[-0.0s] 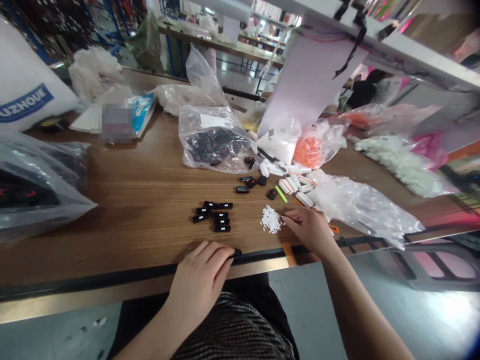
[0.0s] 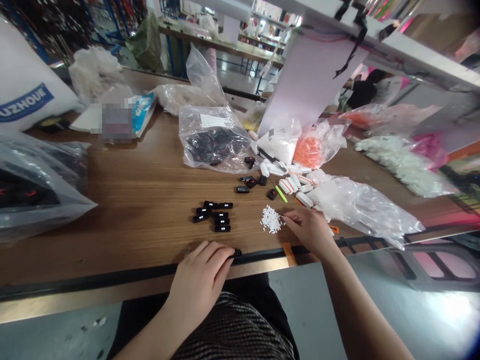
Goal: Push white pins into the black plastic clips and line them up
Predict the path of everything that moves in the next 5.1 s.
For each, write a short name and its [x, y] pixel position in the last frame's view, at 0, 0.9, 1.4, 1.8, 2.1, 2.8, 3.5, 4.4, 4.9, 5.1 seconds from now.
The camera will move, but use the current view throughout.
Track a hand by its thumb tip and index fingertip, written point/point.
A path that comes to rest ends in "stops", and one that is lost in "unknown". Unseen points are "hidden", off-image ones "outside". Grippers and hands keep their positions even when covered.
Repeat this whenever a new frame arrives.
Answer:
black plastic clip: [235, 253] [235, 253] [233, 254] [233, 253] [233, 254] [235, 251] [232, 254] [206, 241] [199, 225] [199, 225]
black plastic clip: [241, 189] [241, 189] [241, 189] [241, 189] [241, 189] [241, 189] [241, 189] [241, 189] [242, 190] [242, 200]
left hand: [230, 258]/[234, 254] [229, 257]/[233, 254] [228, 258]/[232, 255] [228, 257]/[231, 255] [227, 258]/[231, 254] [229, 257]/[231, 254] [228, 256]/[231, 254] [200, 246]/[203, 244] [194, 231]/[196, 225] [194, 231]/[194, 225]
right hand: [287, 217]/[285, 221] [279, 219]/[278, 224] [238, 252]/[237, 260] [238, 252]/[232, 253] [237, 257]/[232, 257] [290, 218]/[289, 221] [236, 252]/[237, 259] [252, 241]/[246, 238] [246, 193]/[240, 189] [245, 201]/[244, 202]

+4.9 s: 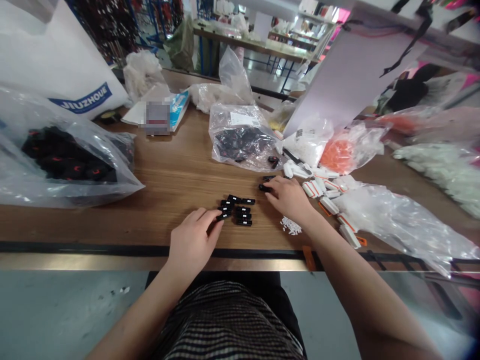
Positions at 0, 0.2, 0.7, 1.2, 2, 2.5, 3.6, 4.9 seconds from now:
black plastic clip: [265, 188] [265, 198] [256, 241] [258, 245] stops
left hand: [219, 221]/[221, 216] [220, 221]/[220, 215] [257, 255]/[258, 239] [253, 248]/[258, 242] [252, 249]/[257, 242] [250, 249]/[251, 246] stops
right hand: [269, 191]/[263, 187] [268, 200]/[266, 200] [258, 238]/[262, 248] [310, 226]/[306, 223] [314, 227]/[310, 227] [261, 247]/[259, 251] [292, 230]/[288, 229] [272, 242]/[270, 245]

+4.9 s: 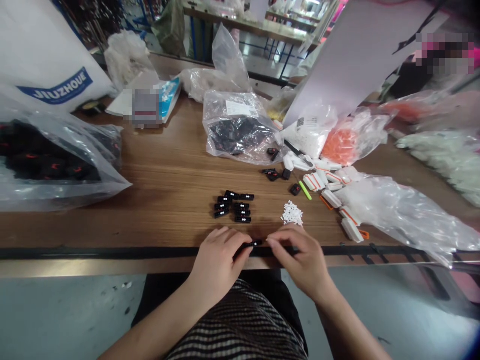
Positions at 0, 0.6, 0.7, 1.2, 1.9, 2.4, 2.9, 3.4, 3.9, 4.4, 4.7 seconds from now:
black plastic clip: [256, 243] [252, 245] [251, 244] [251, 243] [220, 224] stops
black plastic clip: [273, 176] [273, 176] [273, 176] [273, 176] [277, 177] [271, 264] [277, 266] [265, 249] [262, 244] stops
left hand: [250, 247]/[251, 246] [248, 248]/[250, 247] [249, 247]/[250, 246] [244, 246]/[246, 246] [218, 228]/[217, 224] [263, 265]/[281, 253] [267, 268]/[285, 258] [260, 252]/[266, 244] [256, 247]/[262, 241] [254, 248]/[258, 245] [254, 248]/[258, 244]
right hand: [273, 240]/[271, 242] [255, 244]/[255, 251] [257, 245]/[253, 251] [264, 246]/[252, 240] [274, 182]/[277, 169] [273, 276]/[274, 242] [285, 276]/[275, 246] [303, 222]/[302, 226] [297, 231]/[293, 235] [267, 245]/[264, 247] [265, 249]/[260, 243]

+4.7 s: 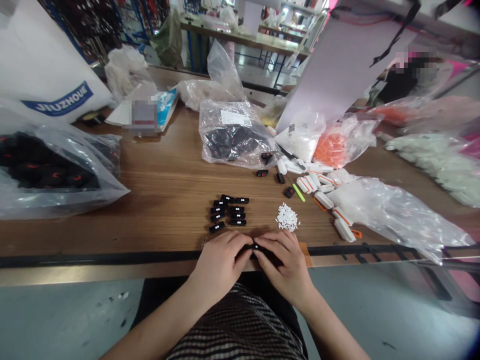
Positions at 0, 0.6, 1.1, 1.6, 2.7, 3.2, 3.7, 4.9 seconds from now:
black plastic clip: [254, 246] [256, 245] [256, 245] [256, 244] [252, 247] [238, 241] [225, 234] [224, 235]
black plastic clip: [262, 173] [262, 173] [262, 173] [262, 173] [262, 173] [262, 173] [262, 173] [262, 242]
left hand: [249, 250]/[252, 246] [249, 249]/[252, 246] [249, 250]/[252, 247] [249, 250]/[252, 247] [249, 250]/[251, 247] [232, 246]/[236, 242] [219, 241]/[223, 232] [255, 252]/[264, 238]
right hand: [259, 251]/[254, 244] [301, 223]/[297, 221] [306, 219]/[305, 224] [305, 221]/[305, 225] [261, 249]/[252, 249] [273, 247]/[267, 241] [274, 177]/[266, 172] [264, 249]/[260, 247]

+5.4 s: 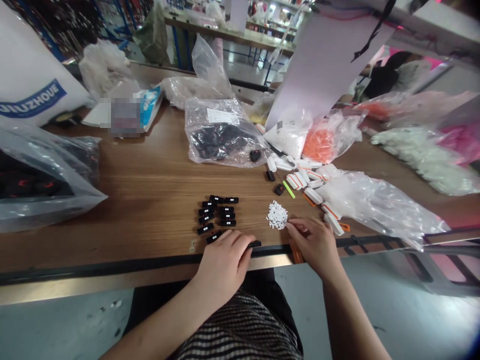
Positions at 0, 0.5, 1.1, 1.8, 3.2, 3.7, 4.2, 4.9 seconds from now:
right hand: [289, 224]/[288, 225] [295, 223]/[292, 224] [261, 246]/[262, 252] [259, 245]/[258, 250] [292, 222]/[295, 230] [292, 221]/[293, 227] [292, 224]/[289, 226] [264, 245]/[263, 250]

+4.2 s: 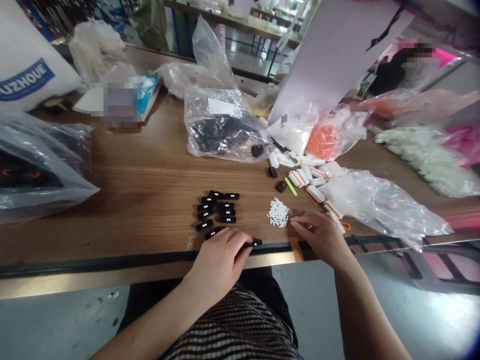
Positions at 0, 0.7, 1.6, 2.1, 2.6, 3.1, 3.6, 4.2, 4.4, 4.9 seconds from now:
black plastic clip: [255, 243] [255, 244] [252, 241] [221, 218] [201, 186] stops
black plastic clip: [281, 186] [281, 186] [281, 186] [281, 186] [281, 186] [283, 186] [274, 211] [267, 249] [267, 247] [265, 244]
left hand: [247, 248]/[251, 245] [247, 247]/[251, 246] [246, 248]/[251, 246] [218, 222]/[218, 215] [197, 188]/[197, 186] [198, 185]/[198, 182] [213, 206]/[216, 202] [264, 251]/[272, 247] [262, 249]/[267, 247] [260, 247]/[265, 245]
right hand: [293, 223]/[290, 225] [265, 243]/[264, 248] [259, 250]/[251, 247] [298, 231]/[295, 228] [297, 226]/[294, 224] [292, 193]/[287, 188] [276, 216]/[274, 191] [305, 219]/[303, 218] [302, 217]/[300, 215] [297, 217]/[296, 221]

